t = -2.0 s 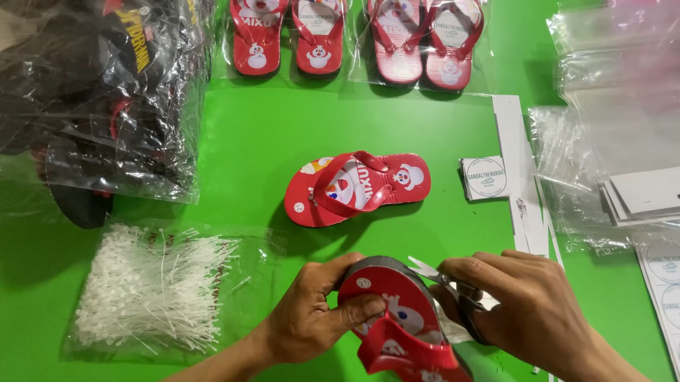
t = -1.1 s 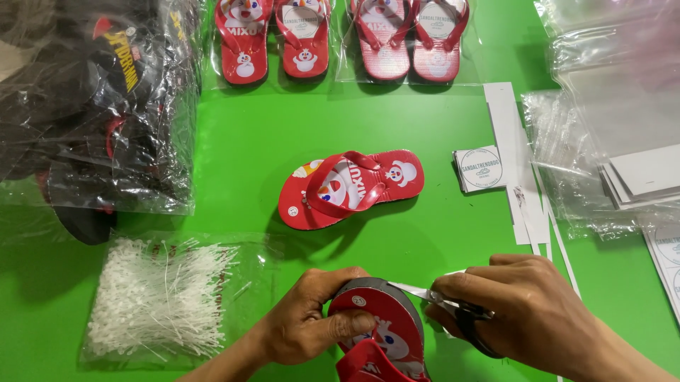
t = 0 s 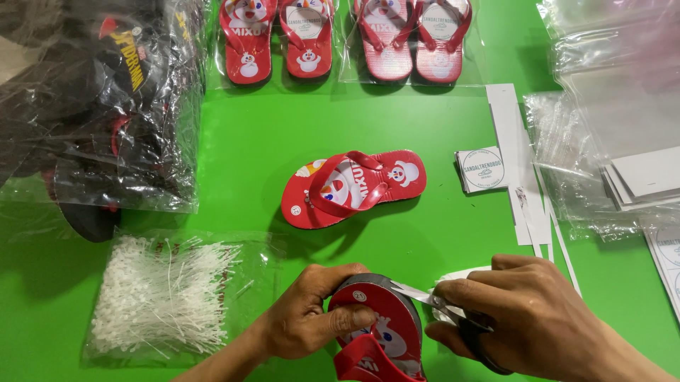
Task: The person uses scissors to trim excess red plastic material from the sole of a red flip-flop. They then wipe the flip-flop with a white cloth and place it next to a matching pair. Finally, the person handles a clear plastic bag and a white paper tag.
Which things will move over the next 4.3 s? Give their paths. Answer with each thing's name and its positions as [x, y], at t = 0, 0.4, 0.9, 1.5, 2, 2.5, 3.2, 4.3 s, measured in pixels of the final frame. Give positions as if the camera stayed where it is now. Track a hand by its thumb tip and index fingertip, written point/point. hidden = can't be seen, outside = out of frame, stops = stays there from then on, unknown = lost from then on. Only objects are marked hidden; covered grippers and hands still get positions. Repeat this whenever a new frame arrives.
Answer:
red flip-flop with black sole: [379, 337] [379, 336] [379, 336] [379, 337] [379, 336] [378, 332] [375, 257] [386, 240]
black-handled scissors: [448, 310] [448, 307] [448, 306] [449, 307] [448, 305] [445, 299] [468, 296] [493, 225]
left hand: [374, 314]/[375, 309] [372, 311]/[378, 303] [371, 314]/[374, 308] [373, 314]/[371, 308] [372, 311]/[373, 307] [370, 307]/[376, 302] [313, 224]/[329, 202] [333, 255]/[339, 213]
right hand: [429, 329]/[439, 304] [428, 323]/[438, 300] [427, 330]/[438, 300] [426, 331]/[438, 303] [425, 325]/[436, 301] [424, 316]/[437, 293] [412, 349]/[434, 265] [459, 258]/[462, 233]

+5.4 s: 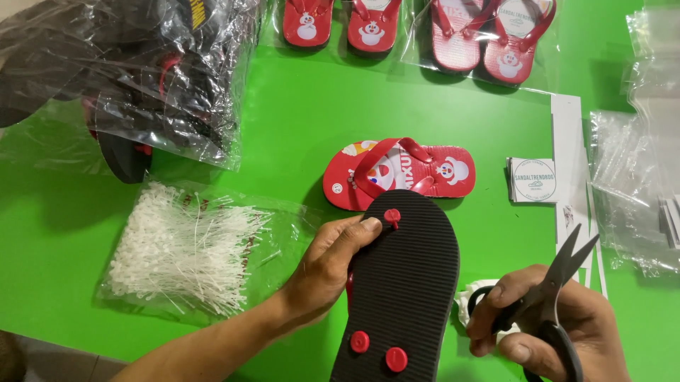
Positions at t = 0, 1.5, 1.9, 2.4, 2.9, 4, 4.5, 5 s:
red flip-flop with black sole: [397, 297] [385, 291] [384, 292] [391, 297] stops
black-handled scissors: [544, 303] [478, 289] [473, 296] [478, 305] [472, 316] [465, 316] stops
left hand: [377, 220]/[395, 242] [411, 251]/[382, 266] [436, 307]/[413, 243] [437, 303]/[421, 267] [435, 299]/[428, 260] [437, 302]/[428, 258] [437, 300]/[427, 259] [434, 296]/[427, 259]
right hand: [509, 346]/[498, 304] [468, 303]/[472, 271] [475, 306]/[472, 275] [476, 330]/[472, 291] [455, 345]/[467, 306] [445, 340]/[459, 308] [453, 322]/[468, 306] [455, 317]/[470, 309]

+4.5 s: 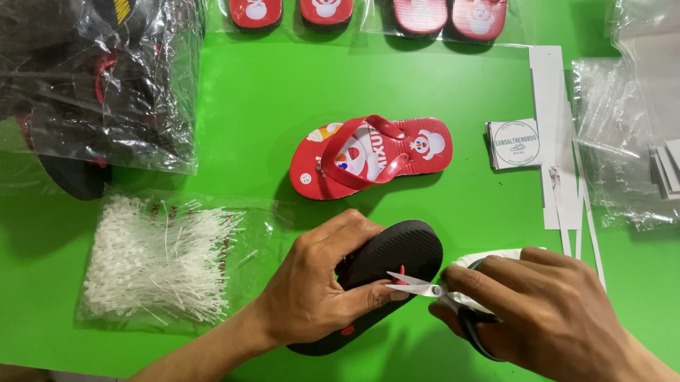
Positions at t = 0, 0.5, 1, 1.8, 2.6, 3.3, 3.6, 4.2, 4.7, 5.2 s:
red flip-flop with black sole: [367, 289] [365, 288] [365, 288] [364, 284] [368, 273] [366, 283] [365, 283] [361, 281] [355, 299] [354, 303]
black-handled scissors: [446, 295] [445, 294] [445, 293] [459, 280] [449, 261] [450, 267] [452, 269] [452, 264] [455, 258] [448, 266]
left hand: [406, 287]/[396, 244] [404, 284]/[396, 244] [403, 283]/[397, 241] [408, 287]/[386, 240] [391, 254]/[402, 239] [392, 264]/[404, 244] [392, 265]/[406, 246] [390, 260]/[400, 243] [387, 250]/[394, 245] [387, 259]/[397, 253]
right hand: [434, 303]/[447, 286] [435, 298]/[449, 289] [446, 294]/[450, 285] [439, 302]/[451, 273] [431, 268]/[449, 242] [432, 270]/[457, 258] [437, 273]/[463, 264] [433, 277]/[456, 256] stops

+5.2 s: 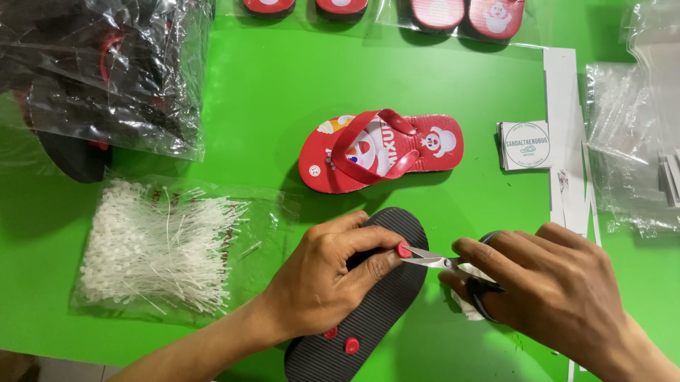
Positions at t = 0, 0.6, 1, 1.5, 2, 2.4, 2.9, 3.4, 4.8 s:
right hand: [441, 271]/[461, 256] [440, 269]/[464, 256] [439, 262]/[467, 246] [458, 253]/[462, 243] [472, 246]/[462, 240] [466, 253]/[458, 243] [451, 265]/[460, 256] [462, 264]/[465, 256] [435, 275]/[464, 266]

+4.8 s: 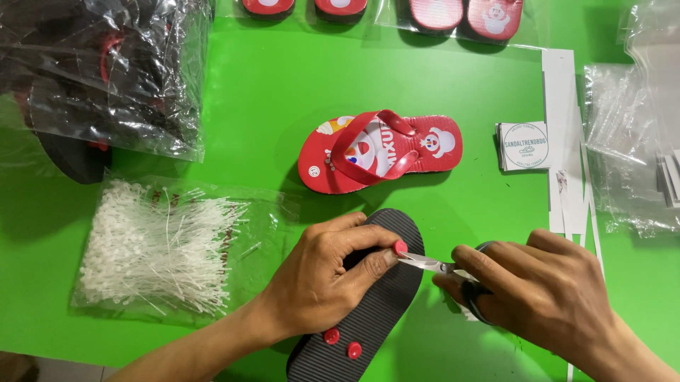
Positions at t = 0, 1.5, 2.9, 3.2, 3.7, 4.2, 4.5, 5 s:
red flip-flop with black sole: [359, 298] [372, 286] [367, 262] [368, 266] [437, 203] [384, 233] [382, 248] [380, 253]
black-handled scissors: [454, 271] [461, 264] [460, 217] [444, 213] [567, 137] [626, 204] [520, 236] [460, 260]
left hand: [394, 254]/[403, 254] [391, 263]/[394, 196] [329, 248]/[364, 265] [336, 250]/[384, 230] [378, 279]/[379, 172] [352, 239]/[350, 205] [357, 225]/[347, 203] [362, 220]/[346, 198]
right hand: [434, 276]/[463, 267] [443, 273]/[460, 258] [409, 251]/[420, 192] [401, 250]/[409, 193] [503, 165]/[511, 129] [550, 204]/[584, 173] [503, 287]/[519, 206] [517, 267]/[458, 223]

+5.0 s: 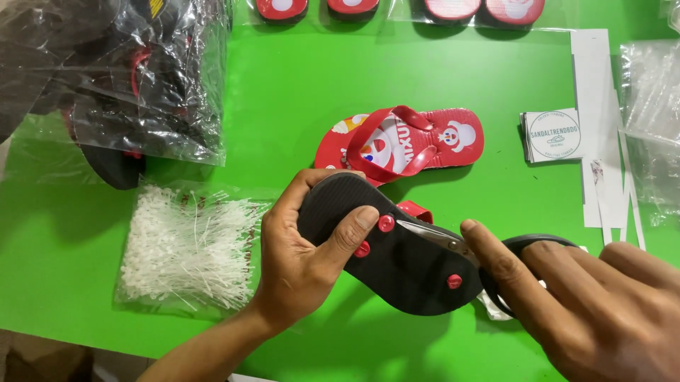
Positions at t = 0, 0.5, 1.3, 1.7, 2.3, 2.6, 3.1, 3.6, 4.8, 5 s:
red flip-flop with black sole: [390, 246] [388, 251] [400, 262] [404, 263] [411, 245] [413, 241] [412, 235] [404, 245] [409, 263] [398, 256]
black-handled scissors: [473, 253] [472, 260] [475, 260] [483, 263] [467, 262] [464, 258] [467, 249] [463, 251] [491, 297] [514, 306]
left hand: [371, 213]/[355, 192] [380, 223]/[368, 198] [369, 220]/[360, 196] [369, 219]/[364, 195] [355, 218]/[345, 203] [353, 217]/[353, 200] [353, 220]/[358, 197] [355, 222]/[368, 195] [405, 281]/[397, 256] [394, 271]/[392, 243]
right hand: [534, 259]/[470, 214] [516, 265]/[469, 221] [511, 248]/[469, 220] [518, 244]/[476, 219] [493, 276]/[485, 239] [493, 268]/[486, 233] [495, 273]/[479, 219] [483, 263]/[477, 231] [470, 316]/[468, 312] [512, 359]/[505, 342]

